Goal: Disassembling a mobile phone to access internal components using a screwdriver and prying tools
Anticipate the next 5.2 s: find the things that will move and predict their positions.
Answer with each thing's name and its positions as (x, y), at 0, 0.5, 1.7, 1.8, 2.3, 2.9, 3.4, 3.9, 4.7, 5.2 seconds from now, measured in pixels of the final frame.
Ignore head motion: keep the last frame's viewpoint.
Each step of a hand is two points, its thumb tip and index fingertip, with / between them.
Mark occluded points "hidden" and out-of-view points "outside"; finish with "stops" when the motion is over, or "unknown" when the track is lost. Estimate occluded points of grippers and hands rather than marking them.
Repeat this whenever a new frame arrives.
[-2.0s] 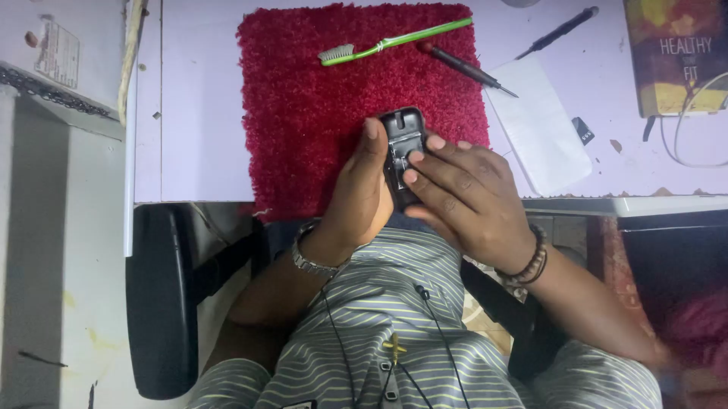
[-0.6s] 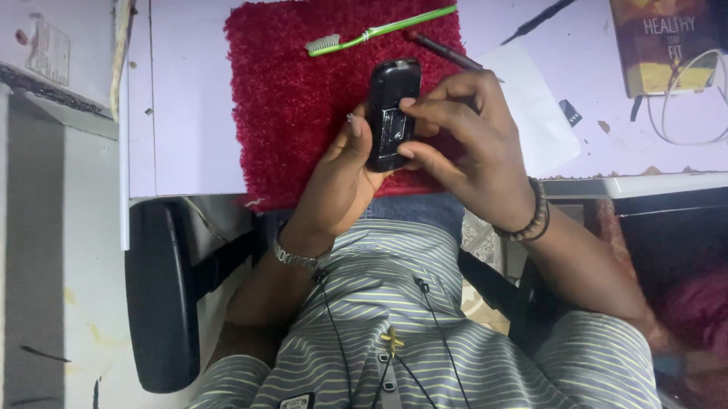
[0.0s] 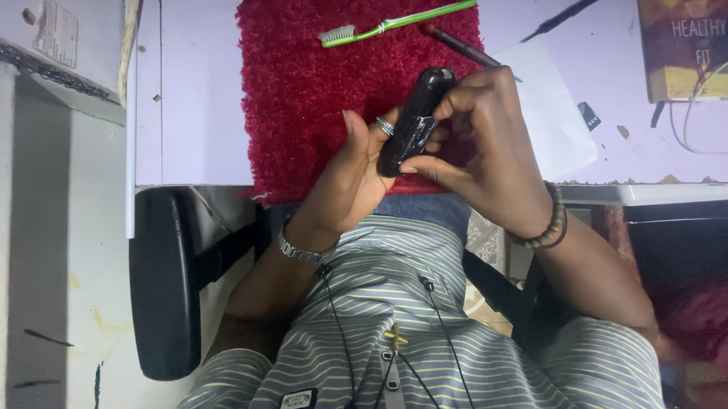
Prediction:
black mobile phone: (414, 122) (359, 103) (325, 96) (327, 99) (333, 102) stops
phone battery: (419, 137) (469, 100) (408, 101) stops
screwdriver with red cap: (466, 50) (466, 50) (399, 111) (394, 120) (385, 134) (388, 148) (380, 133) stops
left hand: (349, 116)/(435, 107) (324, 106)/(379, 86) (293, 51)/(348, 20) (298, 52)/(354, 29) (303, 52)/(364, 39) (309, 56)/(369, 45) (306, 57)/(364, 45) (312, 62)/(363, 47) (283, 55)/(363, 45) (284, 56)/(357, 44)
right hand: (405, 176)/(443, 111) (489, 79)/(495, 70) (435, 119)/(439, 124) (435, 125)/(439, 119) (427, 141)/(444, 144) (390, 170)/(408, 160) (405, 136)/(406, 127) (392, 150)/(416, 136) (389, 139)/(407, 126) (386, 141)/(395, 132)

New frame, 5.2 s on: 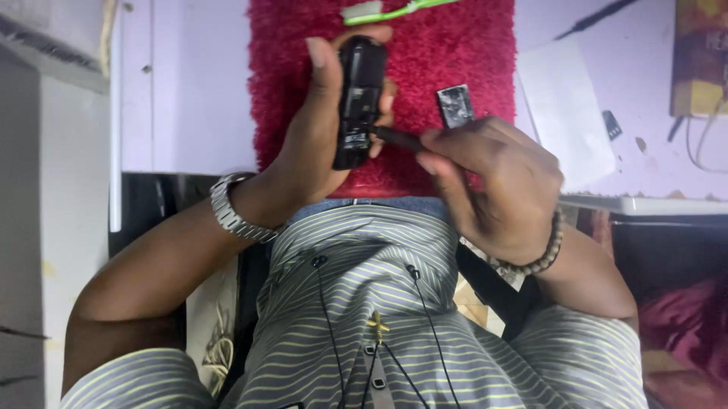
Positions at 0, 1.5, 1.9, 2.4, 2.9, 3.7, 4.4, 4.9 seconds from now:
black mobile phone: (359, 102) (360, 108) (360, 106) (360, 106) (362, 107) (361, 107) (339, 99) (351, 114)
screwdriver with red cap: (409, 142) (419, 153) (420, 148) (429, 153) (426, 147) (424, 147) (464, 173) (464, 172)
left hand: (313, 49)/(390, 36) (304, 55)/(400, 41) (307, 50)/(399, 38) (306, 52)/(399, 39) (310, 52)/(400, 41) (308, 52)/(399, 41) (310, 46)/(359, 29) (336, 61)/(387, 48)
right hand: (421, 158)/(429, 147) (464, 151)/(513, 117) (455, 157)/(509, 93) (460, 153)/(459, 138) (485, 151)/(494, 126) (473, 154)/(485, 125) (520, 185)/(537, 160) (529, 188)/(557, 172)

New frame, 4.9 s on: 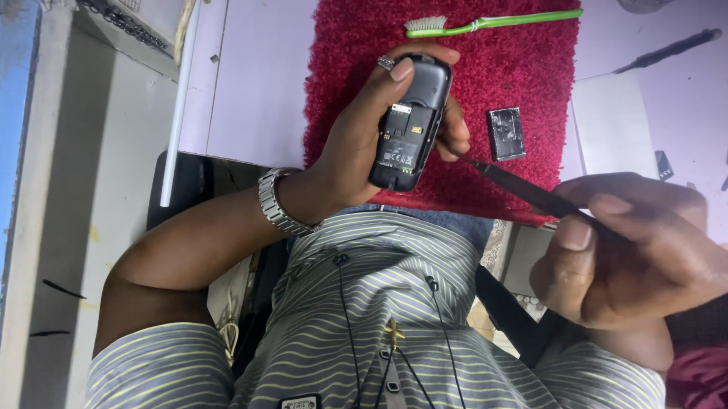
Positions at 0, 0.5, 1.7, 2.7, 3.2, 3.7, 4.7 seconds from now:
screwdriver with red cap: (535, 195) (517, 189) (475, 157) (497, 159) (500, 92) (511, 88) (511, 88)
black screwdriver: (669, 51) (669, 51) (669, 51) (669, 51) (669, 51) (623, 80) (500, 157)
right hand: (585, 218)/(618, 206) (552, 203)/(565, 181) (474, 168)/(496, 177) (471, 204)/(514, 140) (524, 88)/(528, 53) outside (559, 171)/(541, 184)

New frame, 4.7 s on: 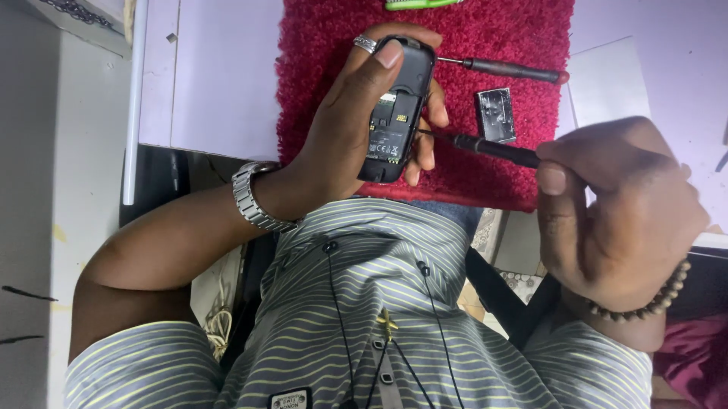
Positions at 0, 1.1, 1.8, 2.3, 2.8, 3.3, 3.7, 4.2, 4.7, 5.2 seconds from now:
black screwdriver: (495, 149) (468, 154) (494, 157) (444, 148) (458, 139) (463, 140) (463, 144) (463, 141) (471, 142) (463, 139)
left hand: (395, 55)/(436, 43) (394, 60)/(428, 45) (391, 56)/(428, 41) (397, 49)/(424, 43) (401, 44)/(430, 39) (402, 46)/(434, 40) (404, 47)/(436, 39) (404, 47)/(430, 38) (372, 35)/(435, 39) (373, 38)/(434, 40)
right hand: (559, 161)/(539, 173) (481, 155)/(490, 141) (496, 178)/(519, 106) (465, 159)/(478, 179) (453, 180)/(486, 153) (498, 178)/(502, 134) (459, 177)/(497, 145) (493, 180)/(485, 134) (505, 181)/(499, 140) (500, 164)/(496, 148)

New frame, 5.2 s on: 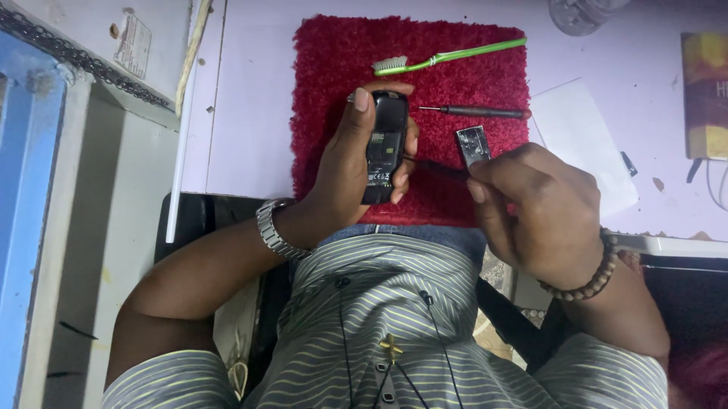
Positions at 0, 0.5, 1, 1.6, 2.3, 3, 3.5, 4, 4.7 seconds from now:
black mobile phone: (384, 148) (420, 112) (419, 126) (423, 133) (424, 119) (405, 129) (413, 142) (410, 139) (405, 138)
black screwdriver: (448, 170) (488, 168) (520, 151) (529, 111) (557, 74) (501, 179) (546, 177) (525, 155) (496, 144)
left hand: (363, 98)/(412, 95) (440, 135)/(453, 81) (439, 184)/(431, 35) (441, 192)/(431, 29) (446, 172)/(417, 25) (403, 63)/(467, 84) (409, 79)/(482, 101) (408, 70)/(473, 94) (407, 81)/(458, 99)
right hand: (478, 186)/(474, 174) (527, 171)/(515, 169) (578, 164)/(562, 160) (582, 54)/(577, 61) (631, 82)/(629, 44) (530, 203)/(509, 156) (624, 214)/(570, 213) (586, 230)/(574, 193) (502, 165)/(537, 137)

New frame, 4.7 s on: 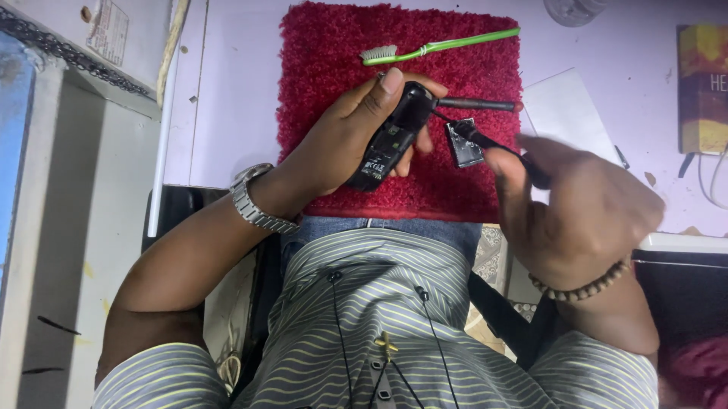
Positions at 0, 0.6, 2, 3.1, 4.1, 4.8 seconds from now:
black mobile phone: (394, 135) (383, 128) stops
black screwdriver: (487, 142) (463, 127) (475, 124) (492, 131) (481, 129) (478, 135)
left hand: (395, 77)/(449, 95) (384, 67)/(439, 86) (381, 71)/(432, 96) (378, 70)/(431, 98) (380, 71)/(434, 95) (371, 62)/(443, 117)
right hand: (492, 165)/(529, 135) (478, 147)/(491, 164) (504, 124)/(505, 114) (497, 139)/(511, 100) (508, 139)/(517, 113) (496, 141)/(502, 116)

